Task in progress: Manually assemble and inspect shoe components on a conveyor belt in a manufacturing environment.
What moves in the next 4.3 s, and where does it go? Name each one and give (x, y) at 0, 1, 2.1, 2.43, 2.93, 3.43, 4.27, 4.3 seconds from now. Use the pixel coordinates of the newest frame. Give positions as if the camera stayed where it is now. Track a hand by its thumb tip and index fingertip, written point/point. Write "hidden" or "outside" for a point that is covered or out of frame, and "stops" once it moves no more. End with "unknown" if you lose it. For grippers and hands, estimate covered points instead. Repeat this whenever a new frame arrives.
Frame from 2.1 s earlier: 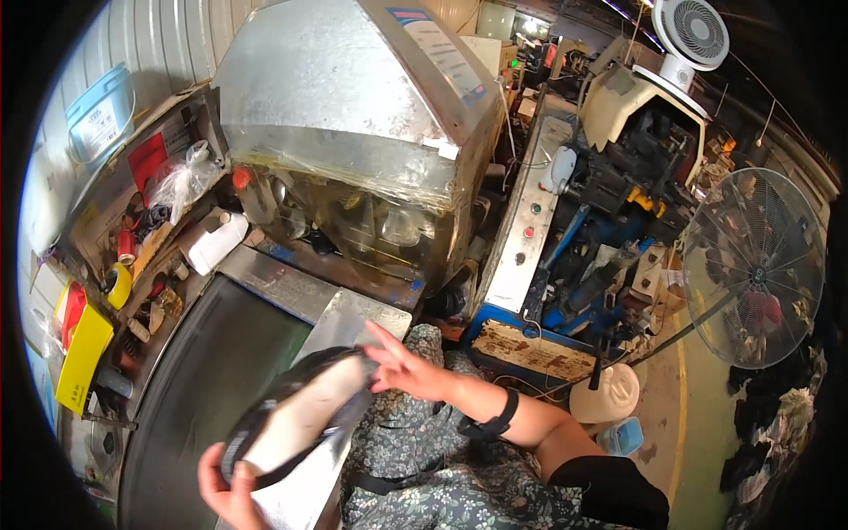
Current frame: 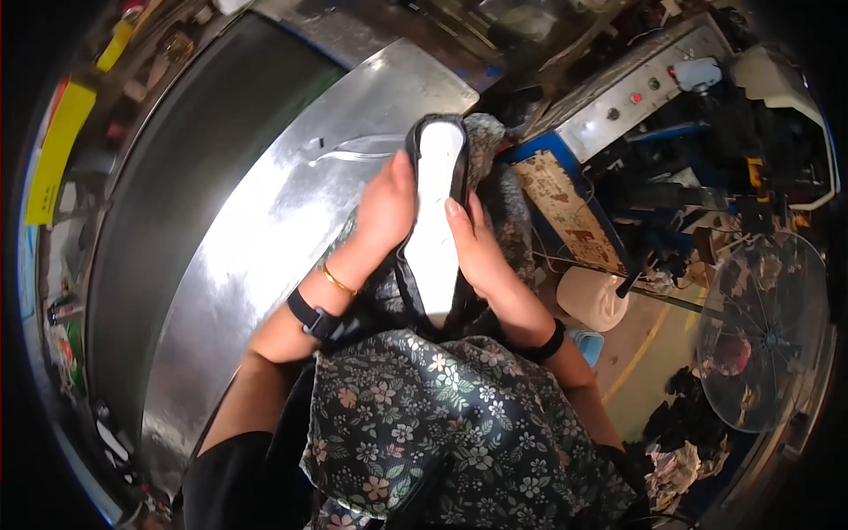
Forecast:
black shoe with white insole: (435, 223) (436, 232) (475, 282) (430, 146) (420, 4) (413, 2) stops
left hand: (417, 147)/(416, 146) (469, 147)/(476, 141) (417, 184)/(414, 142) (365, 180)/(354, 153) (376, 165)/(365, 135) (360, 171)/(339, 142) (249, 295)/(223, 293) (246, 295)/(220, 293)
right hand: (449, 203)/(463, 185) (489, 132)/(456, 127) (559, 255)/(534, 246) (524, 150)/(494, 141) (409, 35)/(422, 25) (426, 93)/(444, 62) (436, 85)/(449, 55) (433, 84)/(447, 55)

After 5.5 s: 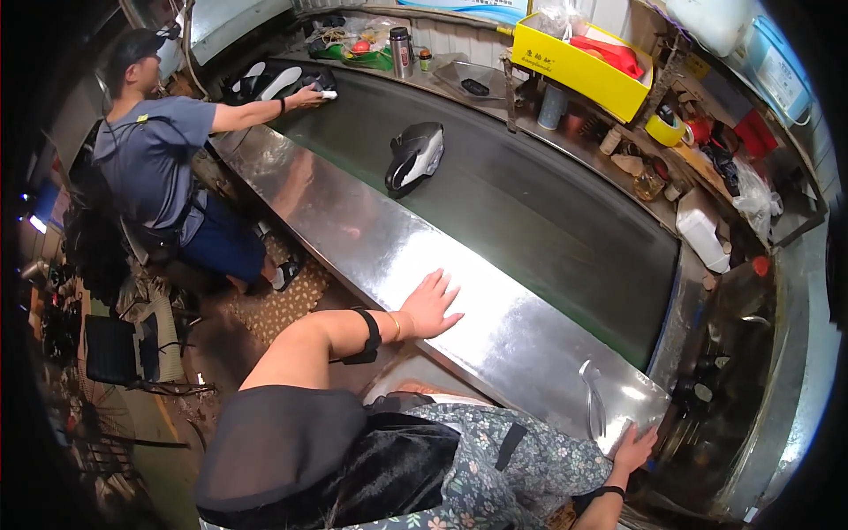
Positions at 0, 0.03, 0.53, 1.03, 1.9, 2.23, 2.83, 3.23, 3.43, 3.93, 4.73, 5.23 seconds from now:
black shoe with white insole: (415, 156) (415, 156) (415, 156) (415, 156) (415, 156) (415, 156) (415, 156) (415, 156) (415, 156) (450, 168) (624, 496) outside
right hand: (634, 429)/(655, 428) (634, 429)/(655, 429) (635, 430)/(656, 429) (636, 429)/(657, 429) (633, 423)/(657, 425) (632, 423)/(658, 424) (631, 423)/(657, 424) (632, 422)/(656, 424) (631, 426)/(656, 428) (600, 500)/(613, 496) (656, 468)/(664, 461) (582, 501)/(597, 497)

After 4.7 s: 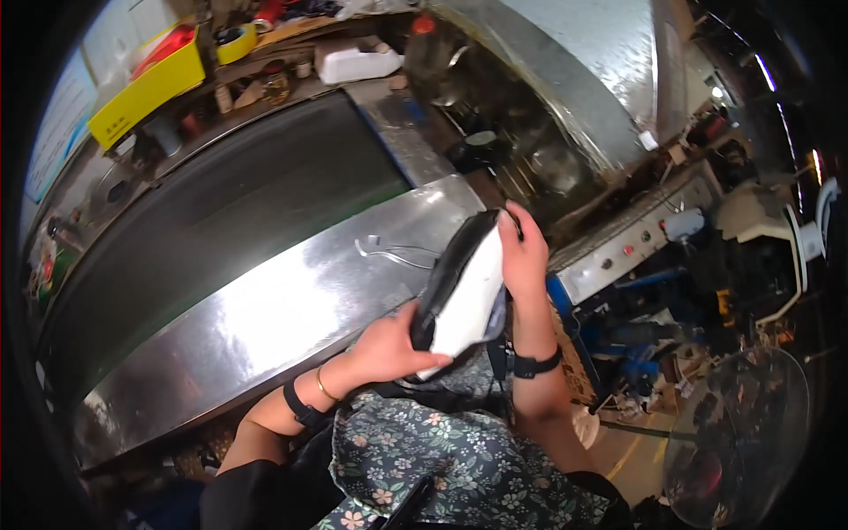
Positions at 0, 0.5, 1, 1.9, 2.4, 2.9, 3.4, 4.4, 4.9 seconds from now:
black shoe with white insole: (464, 291) (514, 352) (505, 346) (501, 331) (466, 322) (475, 327) (489, 338) (484, 380) (513, 170)
left hand: (436, 359)/(410, 304) (493, 329)/(497, 278) (491, 305)/(489, 274) (488, 294)/(486, 269) (455, 288)/(444, 275) (483, 249)/(497, 265) (508, 292)/(514, 283) (454, 273)/(458, 259) (434, 267)/(438, 249)
right hand: (503, 222)/(507, 208) (498, 308)/(503, 292) (517, 342)/(493, 340) (490, 341)/(498, 313) (464, 326)/(485, 302) (484, 329)/(496, 297) (516, 287)/(500, 275) (547, 393)/(525, 382) (504, 185)/(521, 185)

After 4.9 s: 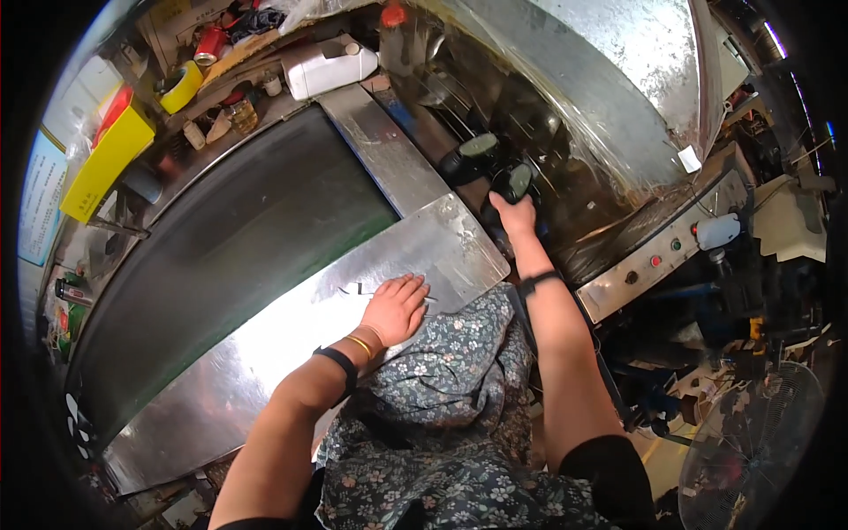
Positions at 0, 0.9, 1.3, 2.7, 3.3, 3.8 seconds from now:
black shoe with white insole: (510, 185) (497, 170) stops
black shoe with white insole: hidden hidden (114, 422) (114, 422) (114, 422) (165, 324)
left hand: (424, 309)/(428, 288) (334, 350)/(326, 328) (256, 392)/(238, 376) (257, 385)/(240, 369) (241, 375)/(219, 360) (183, 318)/(185, 322)
right hand: (503, 199)/(524, 194) (455, 253)/(469, 225) (474, 246)/(483, 221) (467, 242)/(478, 215) (484, 248)/(490, 224) (541, 408)/(541, 403)

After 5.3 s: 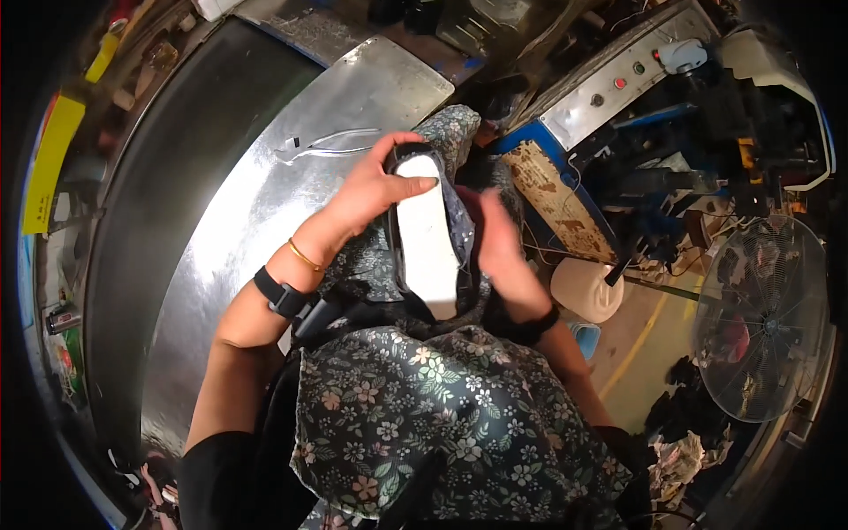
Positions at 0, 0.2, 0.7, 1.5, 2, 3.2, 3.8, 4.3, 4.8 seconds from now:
black shoe with white insole: (431, 232) (417, 240) (419, 221) (389, 226) (405, 239) (468, 157) (463, 27) stops
left hand: (430, 182)/(426, 144) (430, 186)/(421, 149) (380, 133)/(404, 125) (392, 115)/(428, 127) (444, 153)/(456, 142) (374, 161)/(370, 134) (376, 162)/(372, 135) (374, 156)/(369, 130) (225, 294)/(201, 282)
right hand: (485, 187)/(452, 188) (441, 202)/(436, 205) (438, 205)/(444, 182) (424, 222)/(439, 184) (455, 144)/(436, 142) (545, 179)/(518, 162) (446, 63)/(466, 54) (390, 117)/(407, 79) (395, 121)/(407, 82)

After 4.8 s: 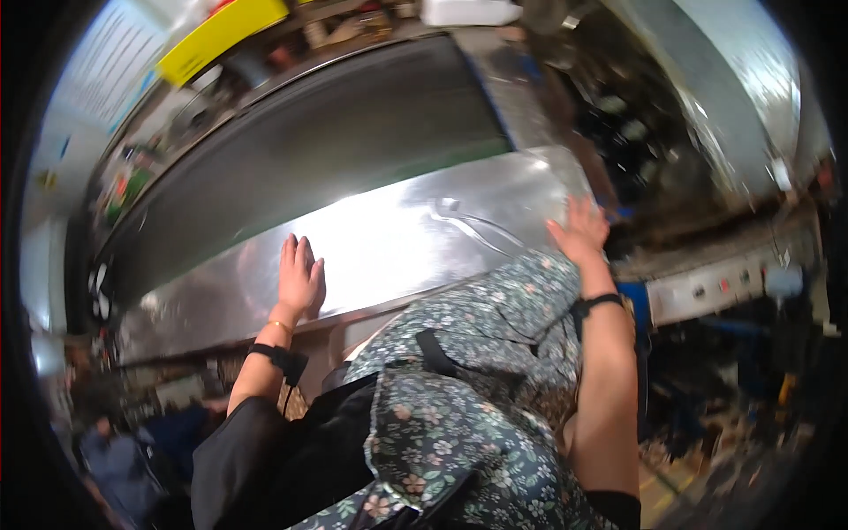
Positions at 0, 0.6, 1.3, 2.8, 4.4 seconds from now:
black shoe with white insole: hidden hidden hidden (172, 242) (558, 371)
left hand: (321, 263)/(307, 238) (294, 259)/(277, 243) (295, 260)/(279, 243) (295, 261)/(278, 244) (555, 317)/(571, 259)

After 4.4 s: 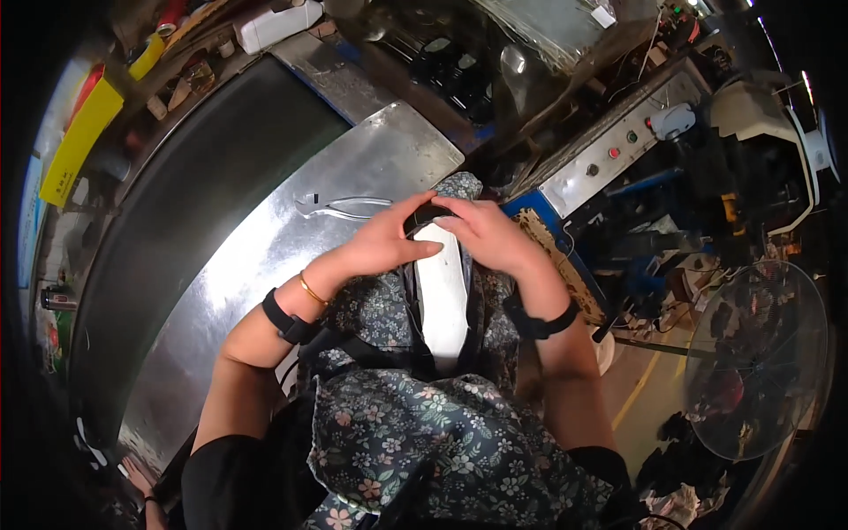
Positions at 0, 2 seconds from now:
black shoe with white insole: (440, 289) (411, 266)
left hand: (440, 251)/(432, 194) (389, 205)/(406, 202)
right hand: (439, 224)/(436, 203) (433, 265)/(455, 232)

